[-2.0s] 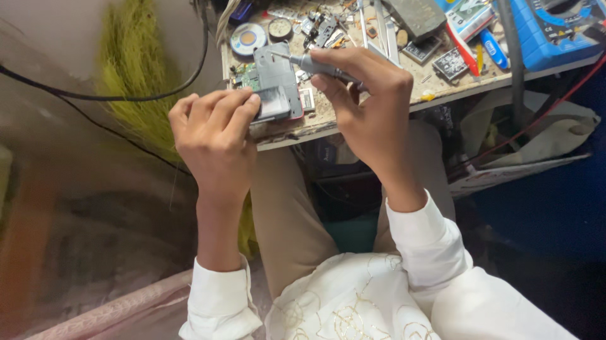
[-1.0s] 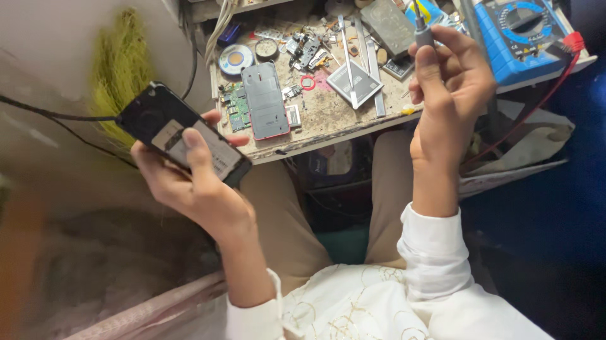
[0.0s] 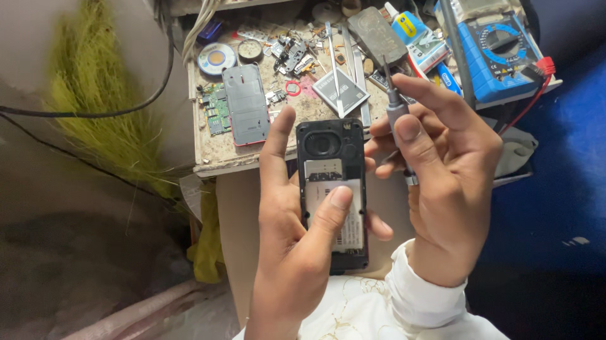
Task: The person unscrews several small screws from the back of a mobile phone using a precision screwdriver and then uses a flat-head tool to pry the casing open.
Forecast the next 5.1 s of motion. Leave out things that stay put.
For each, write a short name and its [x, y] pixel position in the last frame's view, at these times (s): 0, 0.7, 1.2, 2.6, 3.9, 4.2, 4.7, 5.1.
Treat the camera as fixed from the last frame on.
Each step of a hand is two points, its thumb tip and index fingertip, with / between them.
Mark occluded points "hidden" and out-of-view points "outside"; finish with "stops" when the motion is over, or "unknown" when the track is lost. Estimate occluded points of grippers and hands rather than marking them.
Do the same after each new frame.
black and red mobile phone with white label: [332, 194] [132, 174] [192, 147] [284, 152] [346, 210] [347, 206] [363, 192] [360, 181]
gray precision screwdriver: [398, 113] [414, 79] [298, 88] hidden [303, 99] stops
long flat metal pry tool: [335, 69] [335, 69] [335, 69] hidden [533, 201] [529, 200] [529, 176] [502, 125]
left hand: [346, 191]/[285, 108] [140, 168]/[50, 155] [157, 158]/[138, 116] [236, 134]/[310, 139] [302, 219]/[379, 197] [301, 216]/[381, 195] [325, 200]/[381, 179] [314, 157]/[385, 164]
right hand: [401, 119]/[400, 87] [400, 89]/[413, 65] [299, 102]/[308, 101] [365, 6]/[374, 0] [492, 202]/[509, 189] [484, 209]/[492, 197] [476, 156]/[491, 169] [461, 139]/[455, 139]

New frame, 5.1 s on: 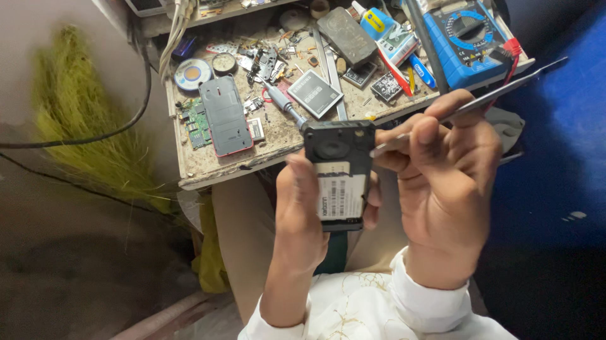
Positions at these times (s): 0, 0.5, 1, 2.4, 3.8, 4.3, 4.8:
black and red mobile phone with white label: [339, 175] [287, 144] [276, 156] [274, 165] [283, 164] [286, 166] [286, 159]
long flat metal pry tool: [471, 106] [445, 121] [419, 190] [425, 266] [464, 238] [474, 166] [481, 155]
left hand: [290, 156]/[363, 156] [247, 142]/[290, 122] [232, 156]/[271, 123] [249, 164]/[266, 135] [256, 158]/[274, 118] [267, 160]/[282, 117] [273, 159]/[284, 120]
right hand: [431, 123]/[427, 124] [408, 125]/[414, 126] [368, 185]/[398, 177] [350, 225]/[396, 219] [395, 209]/[426, 202] [393, 180]/[420, 168] [384, 169]/[402, 160]

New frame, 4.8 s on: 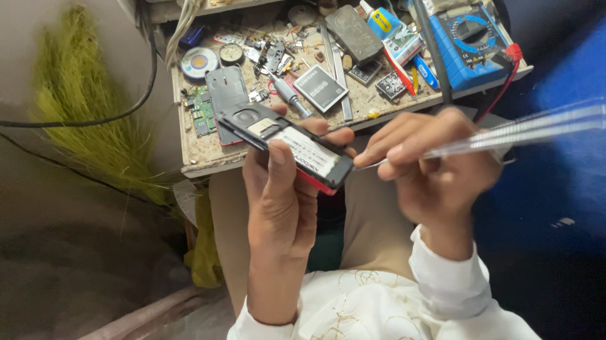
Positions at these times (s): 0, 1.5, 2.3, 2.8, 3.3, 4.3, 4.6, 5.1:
black and red mobile phone with white label: [287, 147] [319, 167] [354, 216] [336, 188] [327, 152] [311, 160] stops
long flat metal pry tool: [478, 144] [473, 108] [486, 159] [511, 173] [521, 189] [460, 156] [442, 151] [435, 153]
left hand: [275, 145]/[286, 111] [381, 224]/[323, 146] [392, 254]/[379, 182] [311, 259]/[381, 160] [319, 159]/[351, 134] [248, 145]/[334, 126] [253, 140]/[334, 126] [250, 134]/[335, 120]
right hand: [385, 157]/[401, 150] [429, 120]/[429, 115] [402, 177]/[427, 165] [461, 161]/[462, 165] [468, 174]/[476, 172] [383, 156]/[394, 160] [386, 153]/[393, 150] [385, 160]/[377, 157]

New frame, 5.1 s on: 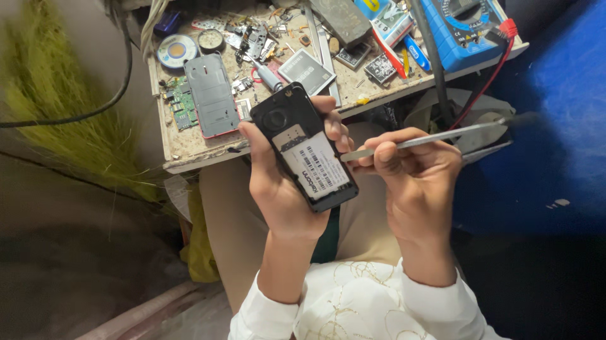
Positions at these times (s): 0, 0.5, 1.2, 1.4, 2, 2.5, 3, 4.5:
black and red mobile phone with white label: [304, 147] [305, 157] [288, 157] [289, 160] [284, 165] [284, 168] [299, 160] [289, 167]
long flat metal pry tool: [434, 138] [474, 180] [467, 204] [470, 186] [468, 240] [448, 267] [458, 171] [463, 222]
left hand: [238, 127]/[327, 108] [235, 133]/[324, 114] [211, 152]/[303, 117] [210, 160]/[309, 120] [203, 167]/[297, 132] [201, 178]/[299, 142] [220, 155]/[320, 126] [214, 160]/[302, 121]
right hand: [382, 148]/[374, 145] [407, 173]/[402, 168] [391, 187]/[404, 183] [387, 176]/[400, 179] [401, 208]/[418, 206] [379, 220]/[404, 215] [397, 182]/[393, 180] [412, 208]/[414, 204]

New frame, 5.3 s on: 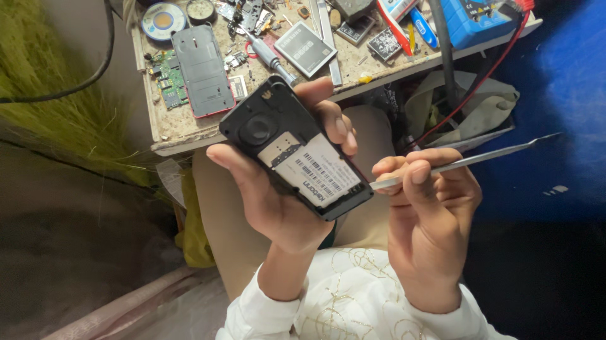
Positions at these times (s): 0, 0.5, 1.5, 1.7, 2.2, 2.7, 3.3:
black and red mobile phone with white label: [296, 148] [294, 145] [302, 142] [303, 143] [312, 140] [325, 140] [307, 135]
long flat metal pry tool: [466, 161] [481, 151] [486, 183] [470, 145] [461, 147] [403, 130] [503, 216]
left hand: [207, 153]/[322, 109] [207, 144]/[322, 110] [221, 133]/[331, 109] [221, 126]/[331, 127] [235, 122]/[343, 112] [246, 121]/[345, 114] [247, 129]/[310, 98]
right hand: [419, 170]/[410, 169] [410, 162]/[406, 162] [395, 167]/[411, 167] [398, 167]/[397, 164] [408, 156]/[404, 150] [411, 140]/[388, 143] [469, 190]/[470, 186]

